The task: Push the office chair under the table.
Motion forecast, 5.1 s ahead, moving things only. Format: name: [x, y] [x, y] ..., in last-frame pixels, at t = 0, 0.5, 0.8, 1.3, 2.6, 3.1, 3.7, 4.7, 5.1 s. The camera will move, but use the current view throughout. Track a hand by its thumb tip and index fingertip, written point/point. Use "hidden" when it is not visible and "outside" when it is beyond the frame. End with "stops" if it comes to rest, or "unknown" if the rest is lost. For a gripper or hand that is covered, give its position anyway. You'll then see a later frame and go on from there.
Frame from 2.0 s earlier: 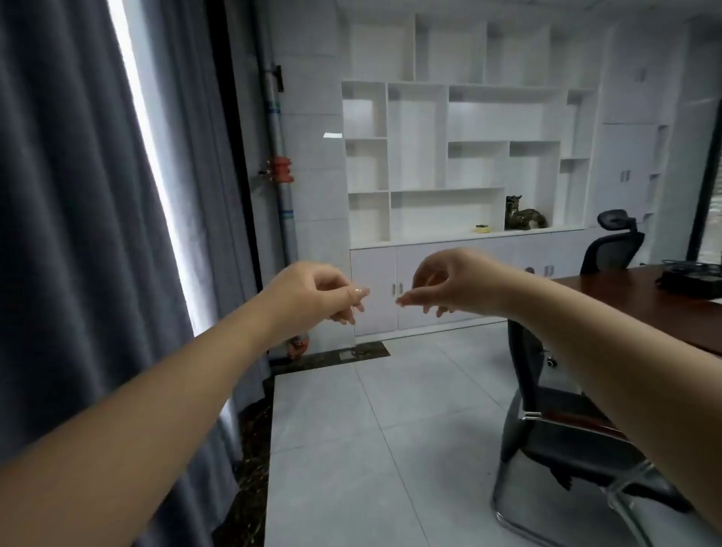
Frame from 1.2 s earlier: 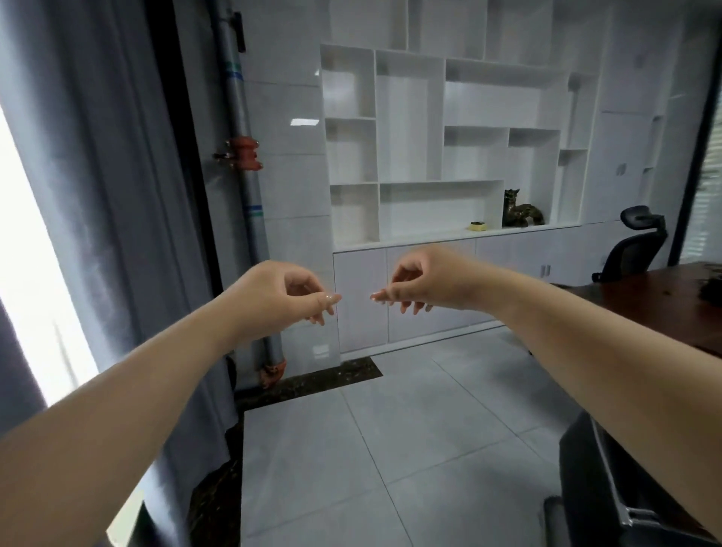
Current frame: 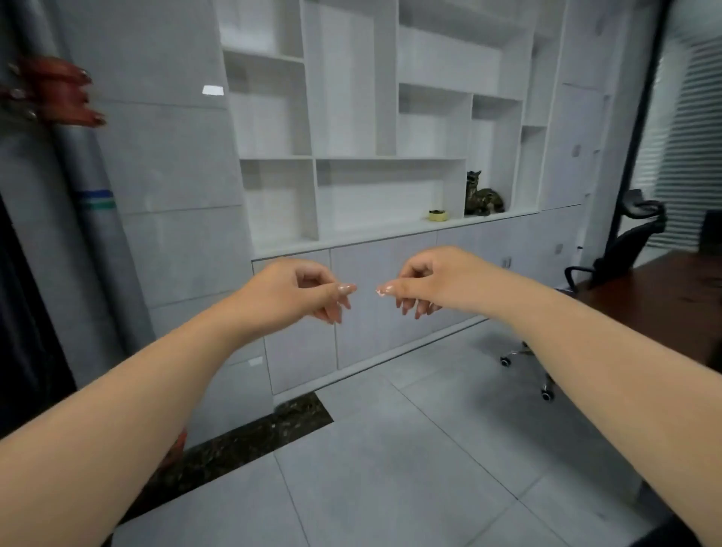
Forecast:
black mesh office chair with headrest: [609, 268] [609, 268] [609, 268] [609, 268] [609, 268] [609, 268] [604, 273] [560, 276] [549, 275]
left hand: [357, 282]/[353, 302] [375, 212]/[371, 222] [411, 219]/[409, 224] [459, 206]/[456, 211] [561, 206]/[556, 211] [586, 215]/[582, 219] [597, 233]/[593, 235] [551, 229]/[548, 232] [537, 226]/[532, 229]
right hand: [370, 284]/[391, 297] [389, 220]/[397, 230] [419, 219]/[425, 228] [471, 208]/[478, 214] [565, 205]/[567, 211] [597, 217]/[596, 223] [609, 234]/[610, 237] [559, 230]/[556, 233] [549, 227]/[549, 238]

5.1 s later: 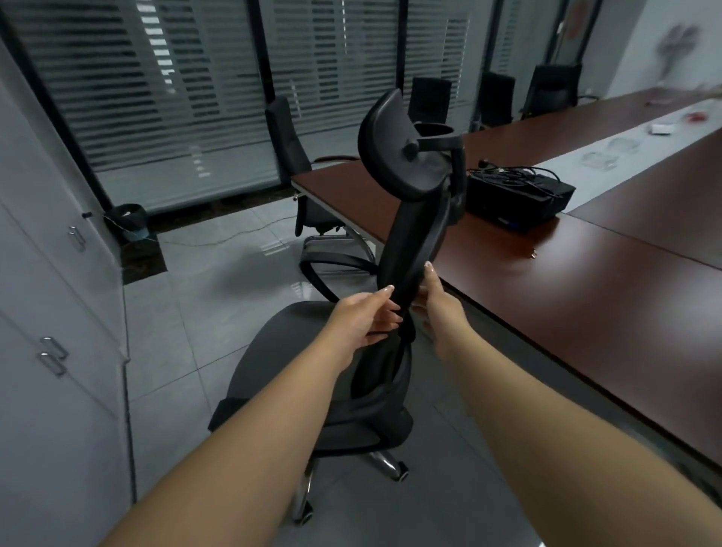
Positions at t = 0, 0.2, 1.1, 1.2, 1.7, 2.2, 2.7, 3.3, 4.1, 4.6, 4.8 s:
black mesh office chair with headrest: [372, 350] [357, 372] [328, 370] [314, 370] [278, 380] [277, 364] [318, 324] [321, 305] [280, 272] [332, 267] [343, 262]
left hand: [392, 285]/[400, 307] [357, 308]/[362, 332] [265, 315]/[275, 339] [245, 308]/[255, 336] [176, 282]/[211, 302] [168, 256]/[219, 279] [202, 210]/[239, 234] [232, 180]/[277, 216] [236, 171]/[297, 209] [308, 171]/[357, 215] [325, 167]/[365, 206]
right hand: [422, 264]/[405, 291] [372, 298]/[359, 321] [305, 316]/[302, 334] [286, 306]/[288, 329] [201, 279]/[223, 316] [231, 264]/[251, 293] [242, 231]/[264, 257] [268, 213]/[291, 238] [286, 202]/[302, 221] [361, 203]/[364, 220] [368, 194]/[377, 219]

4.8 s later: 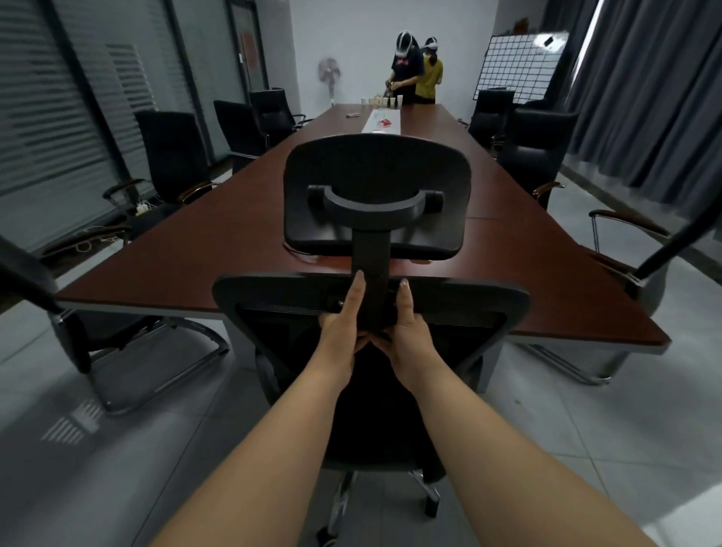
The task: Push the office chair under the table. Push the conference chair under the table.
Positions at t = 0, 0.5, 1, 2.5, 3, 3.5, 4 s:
black mesh office chair with headrest: [372, 378] [338, 389] [349, 412] [285, 429] stops
left hand: [372, 273]/[358, 293] [322, 290]/[344, 306] [347, 305]/[357, 323] [81, 395]/[62, 420] outside outside outside
right hand: [396, 279]/[381, 301] [353, 295]/[345, 312] [351, 312]/[370, 311] [120, 391]/[139, 407] [12, 335]/[42, 350] outside outside

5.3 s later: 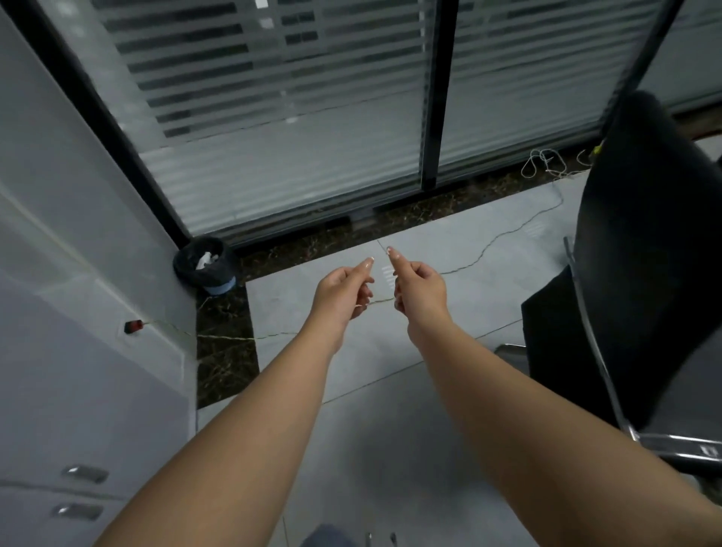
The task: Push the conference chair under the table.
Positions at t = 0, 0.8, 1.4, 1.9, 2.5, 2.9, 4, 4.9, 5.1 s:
black leather conference chair with one bare metal armrest: [615, 327] [615, 327] [615, 327] [615, 327] [615, 327] [615, 327] [678, 337] [716, 329] [713, 325]
left hand: [369, 256]/[375, 276] [462, 144]/[456, 155] [515, 90]/[511, 96] [610, 87]/[601, 92] [698, 136]/[682, 135] outside/[705, 178] outside outside outside
right hand: [388, 249]/[396, 274] [476, 144]/[470, 158] [526, 92]/[518, 100] [621, 97]/[607, 105] [696, 150]/[678, 150] outside/[709, 188] outside outside outside

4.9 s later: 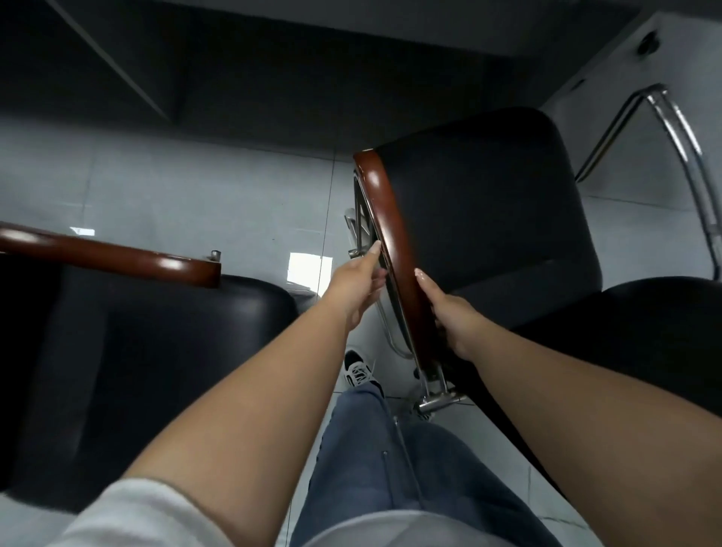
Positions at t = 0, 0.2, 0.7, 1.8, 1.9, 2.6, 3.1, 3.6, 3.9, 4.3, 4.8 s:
black leather conference chair with one bare metal armrest: [508, 265] [507, 270] [503, 266] [456, 235] [458, 228] [553, 254] stops
left hand: [382, 242]/[387, 261] [400, 271]/[410, 287] [408, 291]/[407, 293] [296, 169]/[306, 180] [285, 148]/[297, 161] unknown
right hand: [401, 266]/[406, 303] [415, 278]/[411, 308] [411, 308]/[413, 327] [329, 180]/[330, 211] [326, 153]/[330, 184] unknown

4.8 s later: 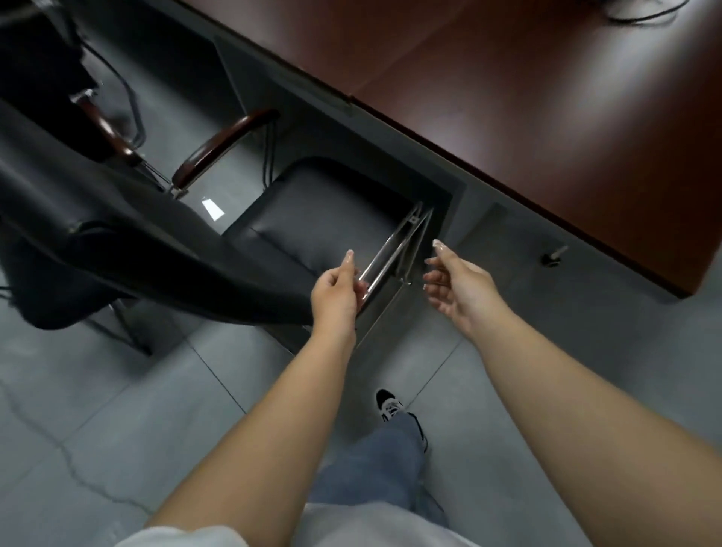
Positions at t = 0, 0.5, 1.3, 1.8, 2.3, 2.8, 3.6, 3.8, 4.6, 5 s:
black leather conference chair with one bare metal armrest: [282, 248] [282, 248] [312, 258] [310, 261] [320, 292] [313, 282] stops
left hand: [350, 251]/[359, 273] [359, 234]/[369, 255] [357, 275]/[371, 290] [352, 304]/[367, 299] [370, 350]/[381, 345] [375, 349]/[390, 353] [344, 443]/[369, 429] outside/[271, 545] outside outside
right hand: [431, 242]/[426, 264] [433, 208]/[437, 226] [376, 239]/[379, 255] [370, 261]/[369, 273] [389, 305]/[390, 323] [405, 322]/[406, 333] [390, 394]/[403, 403] [314, 472]/[320, 472] outside outside

